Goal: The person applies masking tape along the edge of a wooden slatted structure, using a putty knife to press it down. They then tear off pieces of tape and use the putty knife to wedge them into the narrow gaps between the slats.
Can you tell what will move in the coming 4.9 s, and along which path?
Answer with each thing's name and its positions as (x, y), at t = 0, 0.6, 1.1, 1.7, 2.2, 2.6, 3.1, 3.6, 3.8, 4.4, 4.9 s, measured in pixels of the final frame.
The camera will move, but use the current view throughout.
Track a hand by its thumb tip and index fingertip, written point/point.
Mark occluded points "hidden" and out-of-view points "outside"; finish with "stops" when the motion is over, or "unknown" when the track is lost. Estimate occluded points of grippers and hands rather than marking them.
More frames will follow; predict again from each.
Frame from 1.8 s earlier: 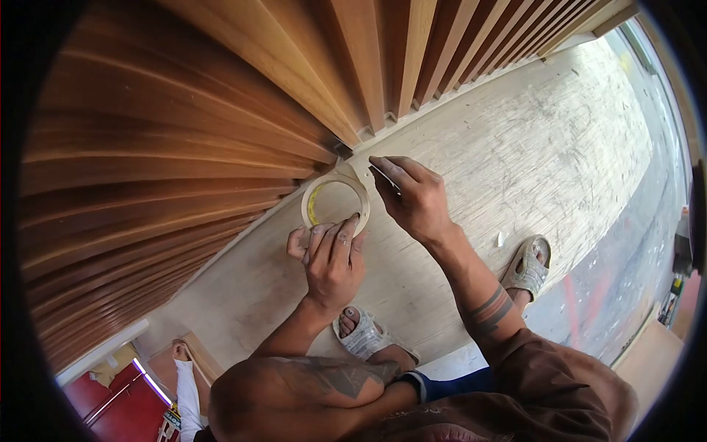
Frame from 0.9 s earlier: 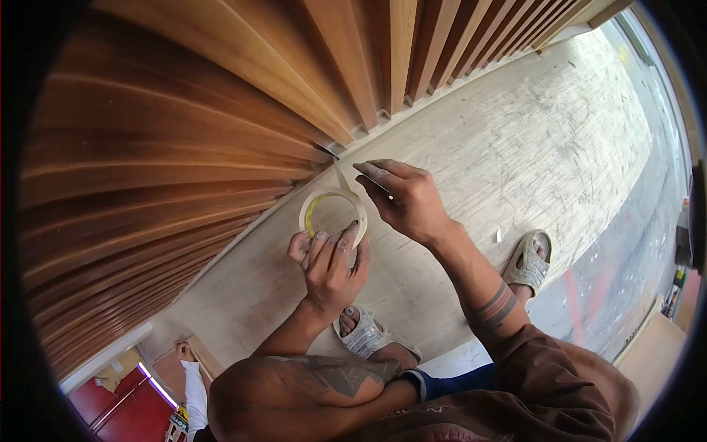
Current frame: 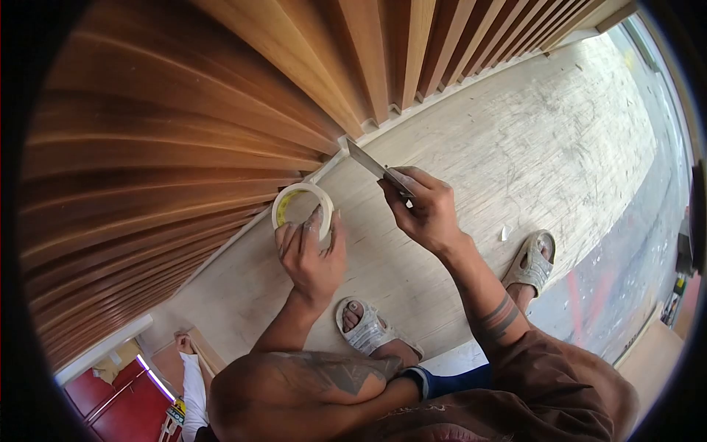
roll of masking tape: (302, 212) (291, 220) (283, 222) (282, 222) (281, 222) (284, 223) (289, 220) (295, 222) (298, 222) (320, 212) (286, 246)
metal putty knife: (378, 169) (374, 172) (363, 179) (362, 148) (376, 156) (330, 191) (363, 181) (341, 177) (336, 177) (353, 186) (363, 185)
left hand: (334, 215)/(322, 210) (322, 210)/(306, 217) (305, 203)/(293, 217) (301, 203)/(290, 213) (304, 205)/(291, 216) (310, 208)/(294, 215) (319, 208)/(303, 216) (322, 211)/(308, 221) (330, 213)/(312, 221) (340, 234)/(331, 215) (319, 233)/(301, 240)
right hand: (388, 186)/(382, 168) (383, 191)/(377, 170) (376, 197)/(369, 176) (383, 152)/(379, 143) (387, 177)/(385, 165) (344, 223)/(338, 186) (367, 200)/(363, 180) (357, 196)/(352, 174) (351, 199)/(347, 175) (353, 190)/(347, 171) (357, 186)/(356, 167)

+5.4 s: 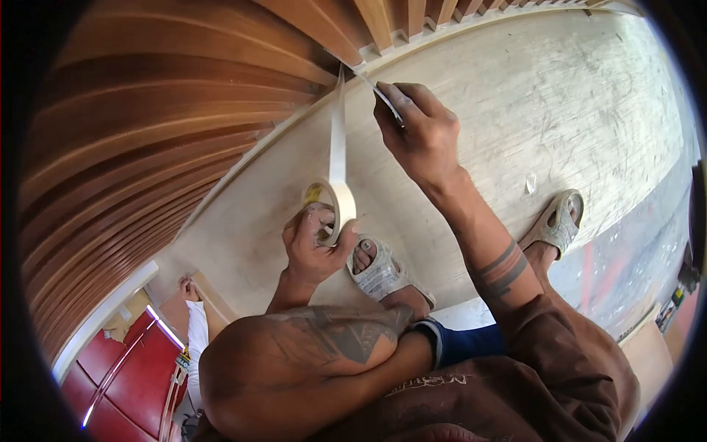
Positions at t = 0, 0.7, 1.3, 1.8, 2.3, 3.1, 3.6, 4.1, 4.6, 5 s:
roll of masking tape: (329, 210) (305, 188) (301, 181) (299, 181) (311, 182) (330, 193) (336, 186) (338, 188) (358, 175) (337, 171)
metal putty knife: (381, 97) (368, 101) (370, 88) (408, 53) (383, 98) (358, 93) (377, 86) (345, 91) (370, 76) (357, 83)
left hand: (353, 216)/(334, 216) (341, 191)/(323, 189) (342, 184)/(321, 181) (337, 183)/(317, 181) (348, 189)/(331, 186) (366, 202)/(351, 200) (370, 198)/(353, 193) (371, 201)/(353, 196) (390, 199)/(378, 191) (369, 185)/(354, 181)
right hand: (379, 110)/(381, 83) (361, 122)/(362, 90) (367, 109)/(363, 80) (411, 73)/(416, 65) (377, 120)/(382, 120) (359, 110)/(361, 110) (388, 108)/(381, 91) (363, 111)/(357, 96) (379, 84)/(374, 70) (377, 100)/(372, 81)

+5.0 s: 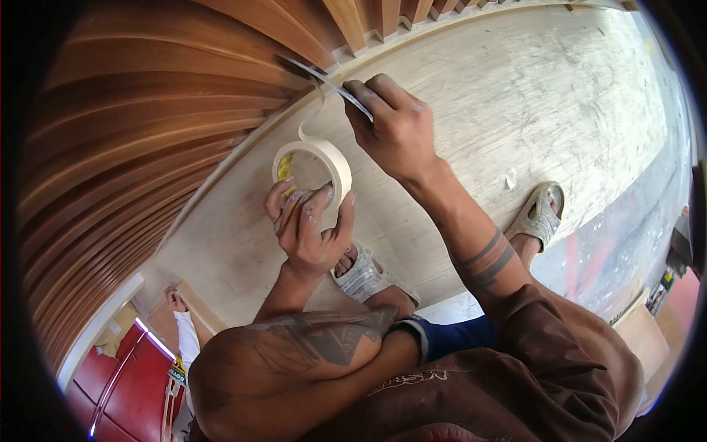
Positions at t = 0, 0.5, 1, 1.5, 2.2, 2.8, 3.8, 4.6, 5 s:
roll of masking tape: (312, 177) (314, 182) (306, 184) (294, 191) (345, 191) (339, 186) (143, 257) (282, 227) (279, 236)
metal putty knife: (330, 86) (321, 94) (322, 91) (335, 99) (330, 79) (334, 78) (336, 77) (445, 147) (413, 216)
left hand: (346, 189)/(330, 186) (345, 196)/(331, 193) (340, 197)/(325, 194) (325, 196)/(311, 196) (371, 212)/(350, 200) (364, 209)/(340, 198) (133, 297)/(130, 233) (273, 255)/(261, 246) (263, 268)/(253, 255)
right hand: (351, 103)/(345, 84) (343, 115)/(332, 92) (332, 114)/(330, 94) (340, 114)/(337, 103) (350, 93)/(345, 82) (352, 93)/(350, 83) (354, 83)/(351, 75) (447, 123)/(434, 120) (329, 189)/(311, 168)

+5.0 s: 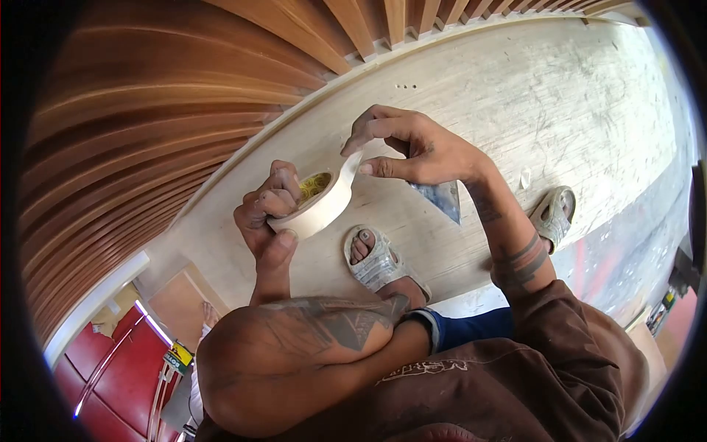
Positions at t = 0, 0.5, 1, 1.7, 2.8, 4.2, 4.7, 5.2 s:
roll of masking tape: (312, 204) (279, 201) (309, 221) hidden (287, 241) (301, 199) (312, 198) (300, 198)
metal putty knife: (440, 197) (433, 187) (354, 218) (317, 259) (301, 256) (372, 236) (378, 238) (371, 234)
torn scrap of masking tape: hidden hidden hidden hidden hidden (282, 177) (280, 149) (279, 119)
left hand: (293, 234)/(281, 222) (285, 217)/(270, 211) (324, 236)/(296, 198) (314, 228)/(288, 214) (275, 228)/(280, 221) (298, 192)/(297, 181) (304, 193)/(300, 181) (298, 191)/(294, 178)
right hand: (362, 165)/(347, 145) (351, 158)/(352, 156) (306, 205)/(302, 201) (278, 246)/(276, 240) (278, 234)/(260, 239) (301, 204)/(301, 172) (321, 194)/(321, 183) (316, 193)/(289, 152)

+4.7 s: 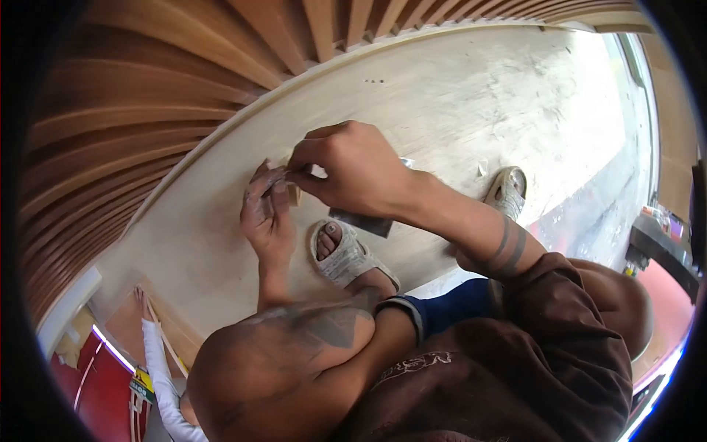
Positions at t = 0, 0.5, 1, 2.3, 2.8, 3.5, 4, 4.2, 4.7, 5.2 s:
roll of masking tape: (285, 186) (277, 182) (260, 172) (269, 174) (274, 174) (276, 174) (279, 172) (281, 172) (291, 183) (297, 153)
metal putty knife: (362, 219) (358, 212) (392, 162) (351, 212) (361, 217) (392, 175) (398, 182) (394, 177) (380, 217) (380, 203)
torn scrap of masking tape: (262, 127) (265, 97) (239, 136) (271, 145) (259, 137) (330, 99) (319, 136) (321, 146) hidden hidden
left hand: (277, 181)/(273, 168) (275, 175)/(271, 161) (272, 180)/(250, 162) (281, 181)/(258, 166) (287, 179)/(265, 162) (295, 179)/(273, 165) (295, 178)/(273, 164) (297, 178)/(276, 160) (308, 180)/(288, 161) (316, 176)/(291, 150)
right hand: (302, 176)/(302, 166) (297, 175)/(272, 131) (300, 184)/(250, 141) (288, 154)/(292, 146) (293, 161)/(289, 146) (343, 110)/(332, 91) (350, 122)/(337, 108) (346, 118)/(340, 107) (307, 173)/(301, 151) (308, 176)/(309, 165)

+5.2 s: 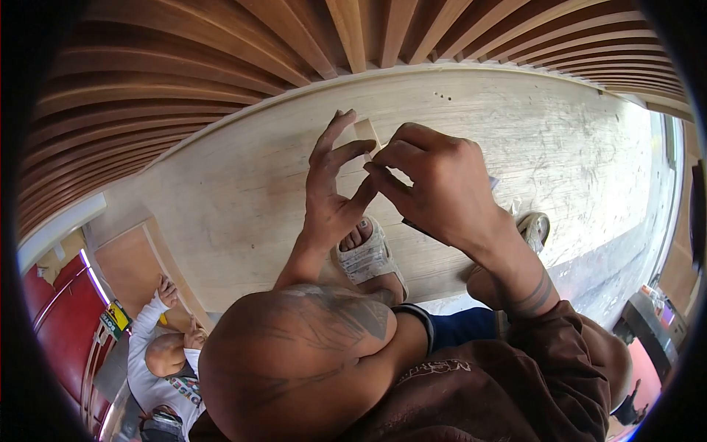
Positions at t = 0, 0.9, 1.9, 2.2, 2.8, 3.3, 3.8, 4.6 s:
roll of masking tape: (368, 144) (361, 155) (382, 116) (381, 114) (378, 113) (379, 111) (373, 105) (374, 113)
metal putty knife: (442, 215) (472, 178) (452, 142) (446, 135) (435, 131) stops
left hand: (377, 170)/(366, 138) (388, 177)/(358, 128) (406, 151)/(393, 140) (402, 144)/(398, 131) (401, 141)/(394, 128) (401, 139)/(394, 127) (401, 126)/(392, 122) (402, 137)/(394, 124)
right hand: (380, 170)/(384, 160) (422, 109)/(425, 100) (439, 73)/(443, 65) (437, 71)/(443, 63) (434, 65)/(442, 61) (430, 64)/(439, 62) (431, 63)/(439, 63) (436, 65)/(442, 64)

